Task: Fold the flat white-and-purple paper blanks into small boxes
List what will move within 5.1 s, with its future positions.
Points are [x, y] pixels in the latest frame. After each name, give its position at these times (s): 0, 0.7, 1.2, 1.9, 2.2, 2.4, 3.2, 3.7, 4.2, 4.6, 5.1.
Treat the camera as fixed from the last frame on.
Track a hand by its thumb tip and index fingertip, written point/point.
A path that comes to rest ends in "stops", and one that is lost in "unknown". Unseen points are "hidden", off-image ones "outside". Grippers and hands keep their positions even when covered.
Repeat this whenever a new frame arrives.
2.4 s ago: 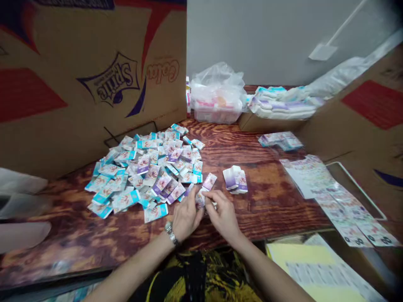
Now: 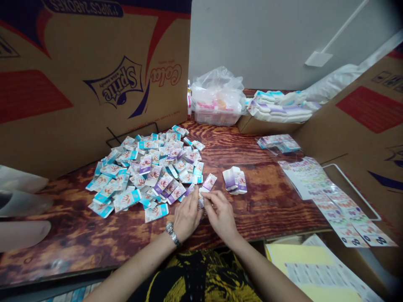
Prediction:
left hand: [200, 207]/[199, 187] [203, 217]/[203, 202] [202, 214]/[199, 194] [199, 211]/[202, 198] [199, 210]/[198, 190] [199, 209]/[198, 189] [198, 216]/[200, 204] [199, 212]/[199, 193] [199, 210]/[201, 200] [199, 212]/[197, 193] [198, 209]/[197, 189]
right hand: [207, 200]/[200, 195] [206, 213]/[206, 202] [204, 203]/[203, 205] [210, 196]/[206, 193] [207, 200]/[202, 197] [206, 205]/[198, 197] [203, 212]/[203, 199] [203, 203]/[202, 205] [210, 202]/[204, 196] [206, 201]/[201, 199] [204, 211]/[195, 196]

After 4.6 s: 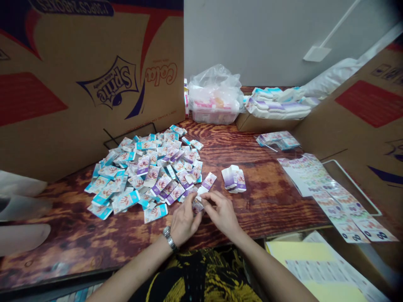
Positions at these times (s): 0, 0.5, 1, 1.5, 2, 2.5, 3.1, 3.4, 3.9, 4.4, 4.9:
white-and-purple box blank: hidden hidden [202, 203] [202, 199] [199, 200] [199, 201] [193, 185] [165, 158] hidden hidden hidden
left hand: [198, 211]/[196, 193] [197, 209]/[196, 189] [197, 197]/[199, 181] [204, 215]/[198, 195] [197, 208]/[196, 190] [197, 211]/[195, 190] [192, 190]/[187, 169] [198, 201]/[202, 184] [200, 214]/[197, 194] [197, 208]/[196, 191] [198, 210]/[196, 191]
right hand: [204, 201]/[199, 198] [203, 211]/[194, 196] [203, 210]/[205, 198] [204, 200]/[203, 202] [207, 205]/[202, 200] [204, 197]/[201, 195] [210, 198]/[206, 185] [204, 208]/[205, 196] [204, 203]/[202, 202] [206, 205]/[201, 200] [203, 198]/[200, 196]

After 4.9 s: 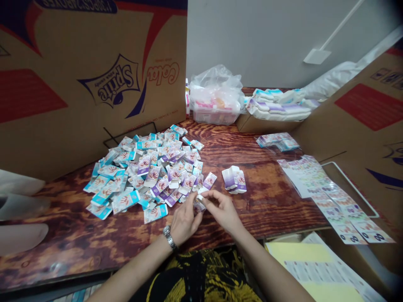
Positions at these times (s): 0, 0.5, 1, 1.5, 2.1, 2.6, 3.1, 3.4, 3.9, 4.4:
white-and-purple box blank: hidden hidden [202, 199] [202, 198] [202, 199] [200, 201] [189, 171] hidden hidden hidden
left hand: [198, 211]/[197, 192] [197, 204]/[197, 185] [201, 214]/[202, 198] [201, 212]/[199, 194] [199, 210]/[202, 198] [200, 209]/[198, 188] [190, 180]/[185, 159] [197, 197]/[201, 181] [197, 213]/[200, 199] [198, 208]/[195, 190]
right hand: [204, 199]/[201, 197] [205, 205]/[197, 194] [205, 209]/[205, 198] [204, 202]/[203, 204] [212, 199]/[207, 191] [206, 200]/[199, 198] [213, 196]/[213, 180] [205, 208]/[206, 197] [205, 205]/[205, 201] [207, 206]/[205, 197]

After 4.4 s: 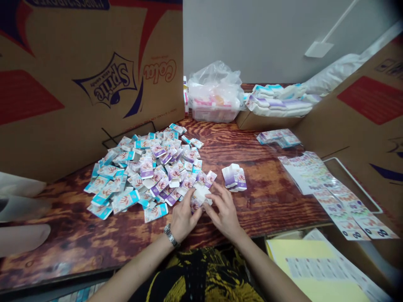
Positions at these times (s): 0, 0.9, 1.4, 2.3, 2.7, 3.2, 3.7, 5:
left hand: [198, 206]/[195, 189] [198, 209]/[197, 190] [193, 182]/[183, 160] [199, 210]/[198, 191] [197, 209]/[193, 189] [198, 212]/[198, 193] [197, 200]/[193, 179] [198, 214]/[197, 195]
right hand: [207, 204]/[205, 195] [204, 207]/[196, 197] [205, 206]/[206, 195] [203, 201]/[202, 202] [206, 206]/[203, 198] [205, 199]/[201, 196] [205, 205]/[198, 192] [202, 204]/[200, 202]

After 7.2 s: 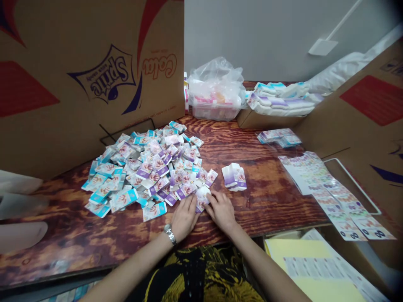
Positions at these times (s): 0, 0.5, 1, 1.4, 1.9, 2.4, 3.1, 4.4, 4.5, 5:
pile of small folded boxes: [144, 170] [144, 170] [144, 170] [144, 170] [144, 170] [143, 171] [128, 178] [134, 178] stops
white-and-purple box blank: [201, 199] [200, 195] [200, 196] [198, 198] [183, 159] hidden hidden hidden hidden hidden
left hand: [199, 212]/[200, 198] [199, 206]/[196, 189] [199, 206]/[200, 195] [197, 206]/[195, 186] [185, 175]/[185, 157] [203, 185]/[206, 176] [169, 187]/[173, 179] [168, 190]/[172, 187] [165, 192]/[168, 189] [162, 201]/[168, 194]
right hand: [206, 204]/[205, 195] [202, 199]/[200, 200] [209, 196]/[203, 192] [205, 199]/[199, 196] [210, 197]/[207, 184] [208, 200]/[203, 189] [214, 200]/[209, 190] stops

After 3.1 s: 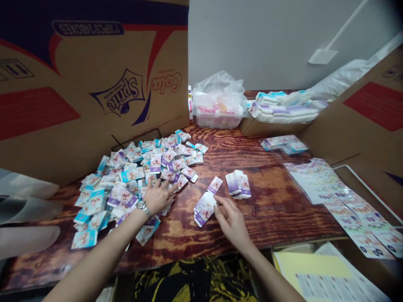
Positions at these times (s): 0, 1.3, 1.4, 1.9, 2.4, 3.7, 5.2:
pile of small folded boxes: [135, 185] [140, 184] [142, 186] [141, 184] [129, 190] [125, 195] [125, 195]
left hand: [174, 194]/[178, 186] [172, 197]/[177, 194] [169, 199]/[173, 196] [167, 207]/[172, 201] [178, 226]/[177, 211] [203, 213]/[201, 193] [204, 216]/[204, 200]
right hand: [218, 208]/[213, 197] [220, 205]/[215, 197] [219, 205]/[215, 197] [218, 206]/[215, 198] [212, 212]/[213, 204] [210, 211]/[204, 203] [212, 212]/[212, 205]

